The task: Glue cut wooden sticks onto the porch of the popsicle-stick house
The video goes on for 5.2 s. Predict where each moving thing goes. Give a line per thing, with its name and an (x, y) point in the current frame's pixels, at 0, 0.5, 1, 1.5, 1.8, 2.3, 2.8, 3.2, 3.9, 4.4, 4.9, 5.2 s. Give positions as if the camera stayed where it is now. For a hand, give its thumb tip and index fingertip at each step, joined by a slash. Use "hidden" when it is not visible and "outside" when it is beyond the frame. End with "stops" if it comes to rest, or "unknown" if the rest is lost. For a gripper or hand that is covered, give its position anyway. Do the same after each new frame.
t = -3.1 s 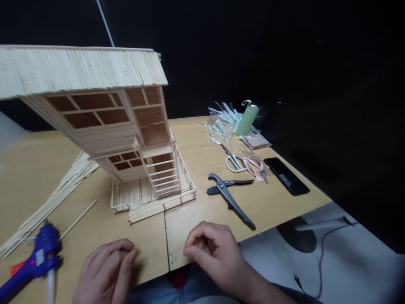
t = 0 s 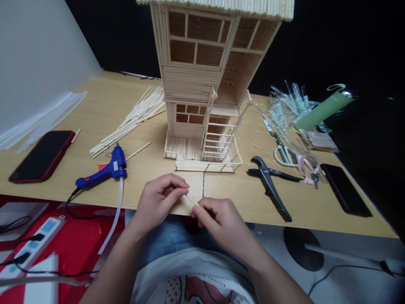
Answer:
black cutting pliers: (267, 181) (267, 181) (267, 181) (267, 181) (267, 181) (267, 181) (267, 181) (267, 181) (269, 176) (230, 210) (232, 212) (235, 210)
short wooden stick: (192, 201) (181, 170) (177, 165) (177, 165) (177, 165) (176, 165) (176, 166) (183, 180) (208, 193) (219, 186) (229, 192) (234, 191)
left hand: (186, 189)/(187, 190) (173, 176)/(173, 171) (171, 177)/(173, 177) stops
right hand: (194, 209)/(197, 227) (183, 177)/(183, 191) (176, 172)/(179, 186) (176, 173)/(177, 184) (176, 173)/(177, 184) (176, 172)/(178, 186) (175, 174)/(177, 186) (184, 186)/(191, 203) (266, 189)/(276, 168) (232, 240)/(225, 225) (231, 238)/(228, 227) (235, 235)/(234, 230)

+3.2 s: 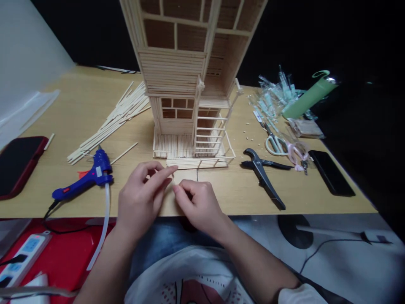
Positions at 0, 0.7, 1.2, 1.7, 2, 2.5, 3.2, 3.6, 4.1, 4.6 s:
black cutting pliers: (261, 172) (261, 167) (226, 207) (227, 208) (231, 206) (239, 204) (277, 172) (268, 168) (271, 170) (271, 170)
short wooden stick: (175, 182) (202, 192) (213, 184) (224, 189) (229, 187) (238, 186) (235, 195) (164, 173) (171, 178) (168, 163)
left hand: (165, 180)/(173, 170) (196, 198)/(197, 199) (205, 192)/(206, 193) (217, 193)/(216, 197) (223, 191)/(220, 196) (232, 190)/(227, 193) (232, 195)/(231, 197) (169, 179)/(167, 178) (174, 172)/(171, 173) (160, 171)/(161, 170)
right hand: (176, 188)/(185, 205) (259, 180)/(268, 159) (230, 238)/(222, 223) (229, 236)/(225, 225) (233, 232)/(232, 227) (239, 221)/(241, 228) (270, 185)/(280, 183) (262, 172)/(281, 161) (172, 182)/(173, 181) (170, 162)/(174, 155)

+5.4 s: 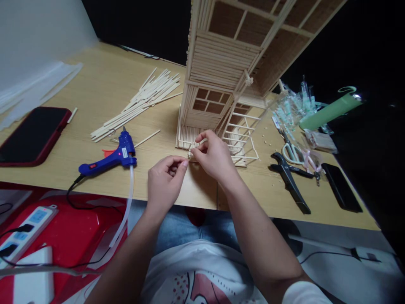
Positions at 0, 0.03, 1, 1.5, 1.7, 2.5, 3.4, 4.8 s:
black cutting pliers: (287, 175) (287, 175) (287, 175) (287, 175) (287, 175) (287, 175) (252, 212) (283, 220)
short wooden stick: (190, 153) (190, 153) (190, 153) (191, 152) (202, 166) (238, 183) (242, 195) (249, 198)
left hand: (187, 162)/(188, 162) (187, 162)/(188, 162) (187, 161)/(188, 162) (187, 162)/(187, 159) (191, 174)/(199, 162) (242, 186)/(232, 188) (245, 198)/(238, 204) (255, 199)/(245, 194)
right hand: (195, 150)/(197, 144) (195, 150)/(196, 144) (193, 149)/(196, 142) (195, 151)/(199, 142) (197, 171)/(201, 158) (289, 188)/(297, 165) (254, 245)/(248, 232) (270, 223)/(259, 233)

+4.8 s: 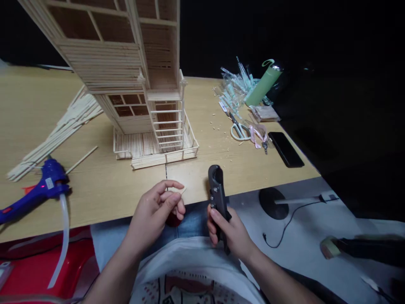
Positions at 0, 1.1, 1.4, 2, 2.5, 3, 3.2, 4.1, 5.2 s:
black cutting pliers: (219, 201) (181, 210) (180, 211) (183, 207) (239, 162) (238, 156) stops
short wooden stick: (182, 192) (160, 190) (159, 194) (164, 193) (163, 191) (153, 201) (156, 211) (122, 161) (126, 163)
left hand: (182, 192)/(182, 189) (162, 190)/(157, 193) (161, 193)/(155, 199) (166, 193)/(160, 199) (164, 190)/(160, 193) (145, 197)/(151, 199) (148, 206)/(158, 208) (120, 198)/(118, 188) (120, 199)/(119, 190)
right hand: (209, 208)/(208, 219) (169, 230)/(172, 232) (172, 230)/(171, 233) (173, 225)/(180, 233) (221, 179)/(225, 180) (225, 163)/(238, 152) (184, 188)/(184, 191) (119, 158)/(125, 161) (122, 158)/(134, 148)

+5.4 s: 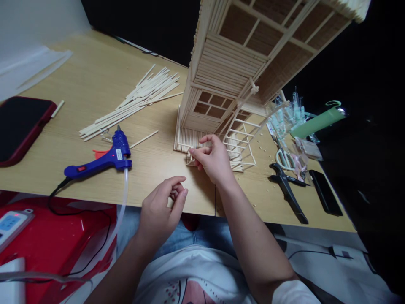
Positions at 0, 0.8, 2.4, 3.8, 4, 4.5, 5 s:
blue hot glue gun: (111, 157) (111, 157) (118, 178) (181, 167) (181, 167) (181, 168) (184, 184)
short wooden stick: (190, 155) (189, 155) (228, 201) (232, 199) stops
left hand: (184, 190)/(185, 180) (183, 190)/(185, 180) (139, 181)/(134, 175) (190, 172)/(177, 171) (191, 173)/(176, 172) (184, 172)/(177, 173) (195, 187)/(182, 185)
right hand: (189, 149)/(201, 143) (189, 149)/(199, 142) (229, 197)/(233, 196) (231, 196)/(236, 195) (233, 196)/(236, 195) stops

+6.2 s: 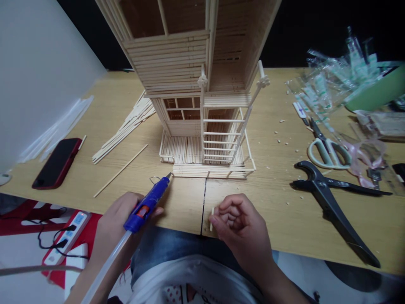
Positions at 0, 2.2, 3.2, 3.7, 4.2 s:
blue hot glue gun: (147, 206) (124, 177) stops
short wooden stick: (212, 219) (171, 164) (169, 165) stops
left hand: (160, 210)/(147, 210) (131, 182)/(133, 183) (131, 181)/(133, 182) (132, 180)/(131, 184) (129, 180)/(132, 178)
right hand: (211, 216)/(221, 212) (172, 162)/(174, 156) (171, 163)/(174, 157) (171, 162)/(173, 156) (167, 162)/(172, 155)

